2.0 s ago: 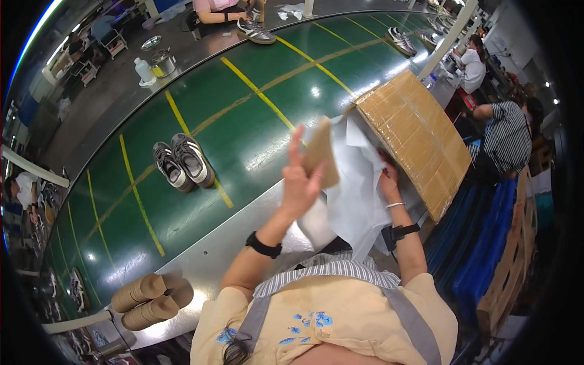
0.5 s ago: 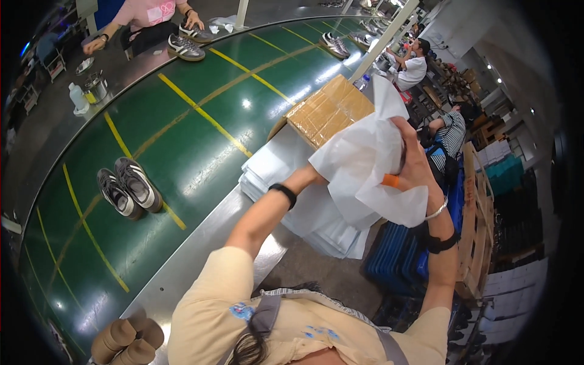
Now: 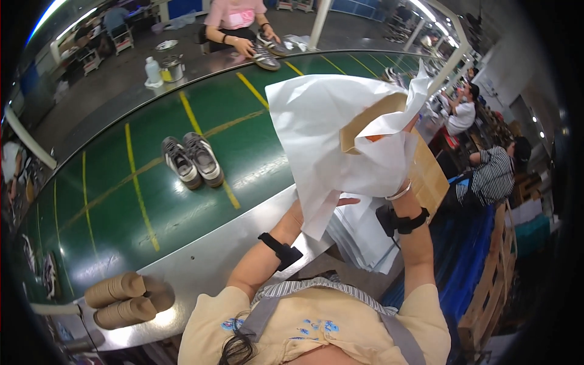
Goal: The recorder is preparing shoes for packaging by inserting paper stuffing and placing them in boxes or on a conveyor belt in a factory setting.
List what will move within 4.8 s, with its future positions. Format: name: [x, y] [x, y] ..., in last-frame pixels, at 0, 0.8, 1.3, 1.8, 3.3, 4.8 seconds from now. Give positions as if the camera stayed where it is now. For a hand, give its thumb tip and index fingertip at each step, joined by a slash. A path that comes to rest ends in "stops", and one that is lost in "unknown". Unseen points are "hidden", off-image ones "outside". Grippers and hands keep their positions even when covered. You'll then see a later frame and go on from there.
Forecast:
brown cardboard shoe insert: [370, 123] [322, 118] [323, 155] hidden hidden hidden
white tissue paper sheet: [333, 141] [301, 138] [293, 143] [264, 185] hidden hidden
gray sneaker with white stripes: [181, 162] [181, 162] [181, 162] [181, 162] [190, 152] [211, 147]
left hand: [334, 181]/[342, 161] [317, 165]/[318, 147] [270, 153]/[273, 145] [279, 201]/[259, 172] [203, 151]/[199, 143] unknown
right hand: [369, 130]/[407, 95] [328, 127]/[353, 110] [334, 169]/[328, 144] [260, 167]/[279, 168] [211, 160]/[214, 143] [271, 236]/[275, 217]

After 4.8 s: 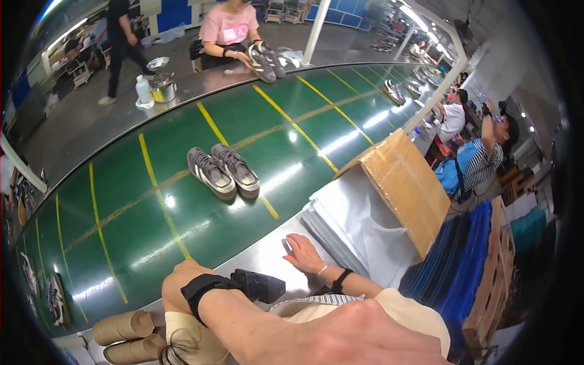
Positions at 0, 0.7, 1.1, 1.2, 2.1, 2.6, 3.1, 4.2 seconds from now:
white tissue paper sheet: [370, 219] [370, 219] [357, 225] [362, 229] outside outside outside outside
right hand: [284, 259]/[287, 241] [334, 254]/[351, 242] [370, 255]/[380, 250] [371, 257]/[379, 254] outside/[332, 364] outside outside outside

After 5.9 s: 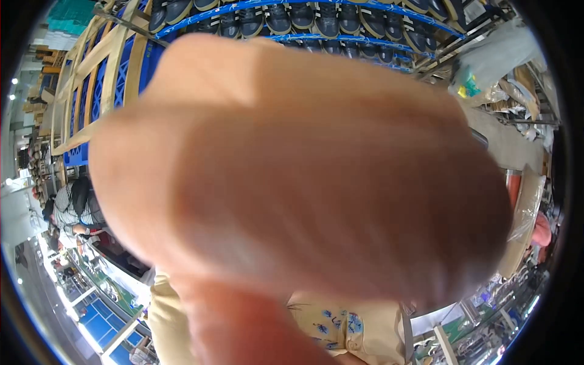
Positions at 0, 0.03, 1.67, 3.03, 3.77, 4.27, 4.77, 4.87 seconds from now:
white tissue paper sheet: hidden hidden hidden [387, 205] [343, 163] [287, 208] [230, 253] [221, 276]
left hand: outside/[418, 322] outside/[395, 239] [276, 33]/[307, 35] [332, 97]/[340, 82] [193, 355]/outside [270, 291]/[268, 282] [273, 304]/[272, 299] [274, 307]/[276, 305]
right hand: [381, 236]/[383, 232] [379, 238]/[381, 233] [322, 188]/[329, 185] [358, 216]/[358, 208] [344, 171]/[342, 160] [292, 226]/[294, 215] [243, 269]/[224, 256] [230, 283]/[201, 274]

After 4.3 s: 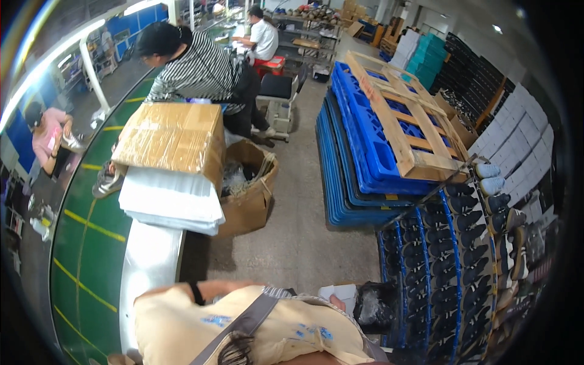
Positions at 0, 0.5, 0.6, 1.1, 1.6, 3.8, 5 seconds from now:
white tissue paper sheet: [339, 297] [307, 252] [295, 245] [245, 177] [235, 150] [120, 315] [137, 355]
left hand: [268, 290]/[273, 287] [230, 286]/[231, 283] [221, 285]/[220, 286] [239, 281]/[233, 279] [262, 299]/[254, 298] outside outside
right hand: [321, 302]/[329, 302] [286, 262]/[297, 243] [284, 251]/[297, 222] [292, 151]/[308, 64] [330, 136]/[305, 89] [95, 292]/[89, 271] outside

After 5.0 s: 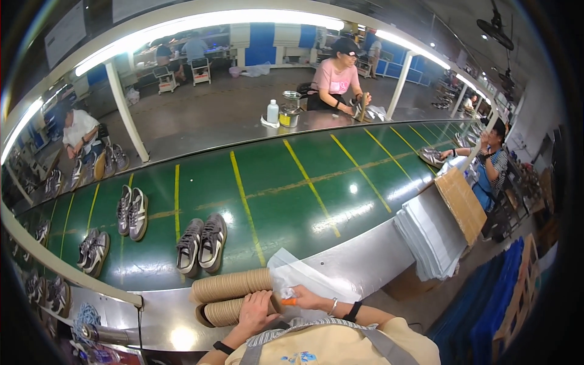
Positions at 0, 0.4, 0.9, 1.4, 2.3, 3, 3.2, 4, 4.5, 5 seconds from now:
white tissue paper sheet: [306, 278] [319, 290] [268, 247] [265, 225] [348, 176] [324, 205] [332, 203] [290, 265] [251, 229] [272, 243]
brown cardboard shoe insert: [272, 304] [296, 283] [258, 250] hidden hidden hidden hidden hidden hidden hidden
gray sneaker with white stripes: [213, 243] [213, 243] [213, 243] [213, 243] [213, 243] [213, 243] [213, 243] [213, 243] [227, 235] [250, 225]
left hand: [277, 315]/[270, 293] [292, 300]/[287, 274] [268, 262]/[261, 256] [282, 257]/[270, 243] [305, 223]/[308, 226] [310, 223]/[313, 212] [319, 214]/[313, 195] [293, 258]/[280, 241] [233, 227]/[227, 220] [253, 229]/[249, 223]
right hand: [283, 302]/[281, 299] [317, 274]/[317, 271] [287, 231]/[286, 207] [271, 250]/[265, 223] [344, 197]/[390, 173] [332, 213]/[376, 194] [348, 228]/[392, 208] [270, 239]/[277, 215] [256, 247]/[261, 225] [282, 254]/[284, 238]

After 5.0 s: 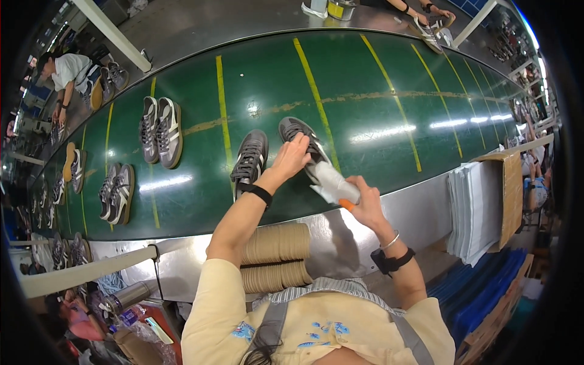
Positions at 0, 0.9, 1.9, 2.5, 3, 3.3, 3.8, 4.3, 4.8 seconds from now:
white tissue paper sheet: [334, 182] [325, 165] hidden hidden hidden hidden hidden hidden hidden
gray sneaker with white stripes: [304, 146] [310, 145] [313, 145] [315, 133] [328, 139] stops
gray sneaker with white stripes: [249, 162] [249, 162] [276, 132] [287, 132] stops
brown cardboard shoe insert: hidden hidden hidden [283, 239] [295, 243] [332, 263] [411, 267] hidden hidden
white tissue paper sheet: hidden hidden hidden hidden hidden [494, 245] [481, 194] [510, 226] [520, 228]
left hand: [308, 154]/[304, 146] [293, 148]/[289, 136] [273, 143]/[258, 130] [286, 244]/[290, 218] [282, 258]/[286, 228] [312, 263]/[322, 226] [402, 273]/[404, 261] [447, 193]/[450, 176] [468, 229]/[477, 217]
right hand: [344, 199]/[350, 180] [325, 165]/[333, 150] [331, 145]/[329, 135] [335, 159]/[337, 150] [302, 237]/[301, 237] [353, 267]/[351, 263] [470, 191]/[473, 184] [469, 183]/[480, 170] [495, 180]/[515, 166]

